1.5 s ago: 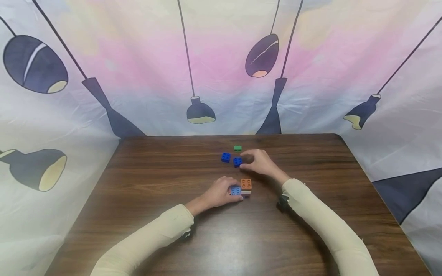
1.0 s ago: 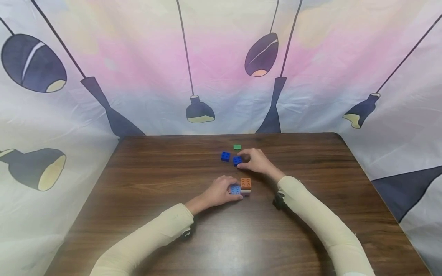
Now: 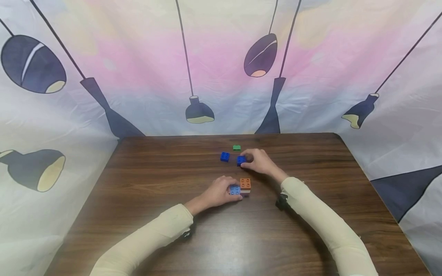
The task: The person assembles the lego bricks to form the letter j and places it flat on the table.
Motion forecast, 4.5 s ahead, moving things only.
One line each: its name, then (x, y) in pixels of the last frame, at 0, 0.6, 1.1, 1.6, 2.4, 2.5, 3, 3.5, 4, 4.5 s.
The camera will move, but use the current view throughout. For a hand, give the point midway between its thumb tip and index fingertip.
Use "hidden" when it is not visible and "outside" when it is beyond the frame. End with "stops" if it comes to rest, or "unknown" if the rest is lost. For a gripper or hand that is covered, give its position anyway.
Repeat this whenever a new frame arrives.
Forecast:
dark blue square lego brick: (241, 160) (242, 159) (243, 159) (244, 163) (245, 173) (245, 174) (246, 178) stops
right hand: (235, 160) (237, 159) (237, 159) (238, 164) (239, 174) (239, 176) (239, 179) stops

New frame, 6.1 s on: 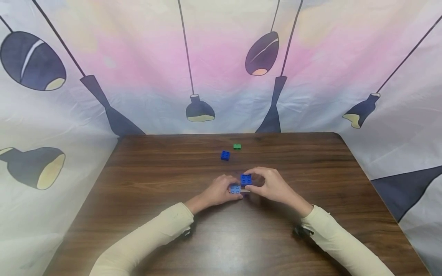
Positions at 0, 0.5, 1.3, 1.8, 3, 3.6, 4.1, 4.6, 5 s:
dark blue square lego brick: (225, 156) (225, 156) (225, 156) (225, 156) (225, 155) (225, 156) (228, 155) (235, 154) (238, 154)
right hand: (240, 182) (243, 173) (239, 160) (233, 156) (220, 155) (219, 156) (221, 155) (229, 154) (232, 154)

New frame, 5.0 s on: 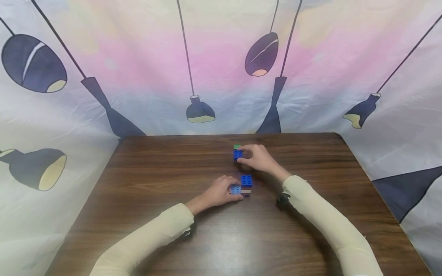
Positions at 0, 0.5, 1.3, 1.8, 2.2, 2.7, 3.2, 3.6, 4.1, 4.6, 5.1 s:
dark blue square lego brick: (238, 155) (240, 156) (243, 161) (246, 165) (247, 171) (246, 175) stops
right hand: (232, 155) (233, 155) (236, 161) (239, 166) (241, 172) (240, 176) (241, 178) stops

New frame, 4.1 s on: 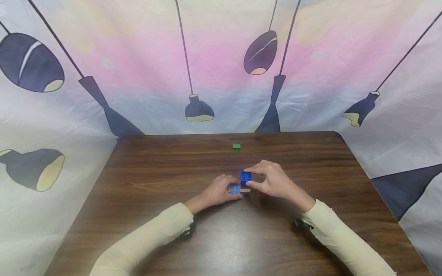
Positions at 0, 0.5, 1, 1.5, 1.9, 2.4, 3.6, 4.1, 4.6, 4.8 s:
dark blue square lego brick: (244, 184) (244, 184) (244, 184) (244, 184) (244, 184) (246, 183) (243, 164) stops
dark blue square lego brick: (246, 176) (246, 176) (246, 176) (246, 176) (246, 176) (246, 176) (244, 157) stops
light blue, orange and white lego assembly: (240, 189) (240, 189) (240, 189) (240, 189) (240, 189) (239, 189) (240, 182) (239, 180) stops
left hand: (236, 190) (236, 191) (236, 191) (235, 191) (227, 189) (223, 189) (223, 181) (223, 179) stops
right hand: (240, 178) (240, 178) (243, 178) (242, 182) (242, 182) (242, 182) (240, 159) stops

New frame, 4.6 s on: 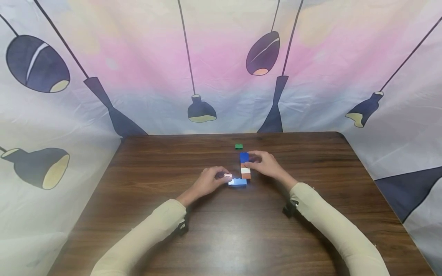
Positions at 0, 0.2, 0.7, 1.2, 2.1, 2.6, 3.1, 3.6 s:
right hand: (240, 159) (240, 159) (240, 160) (240, 159) (237, 144) (234, 146) (236, 148) (239, 151)

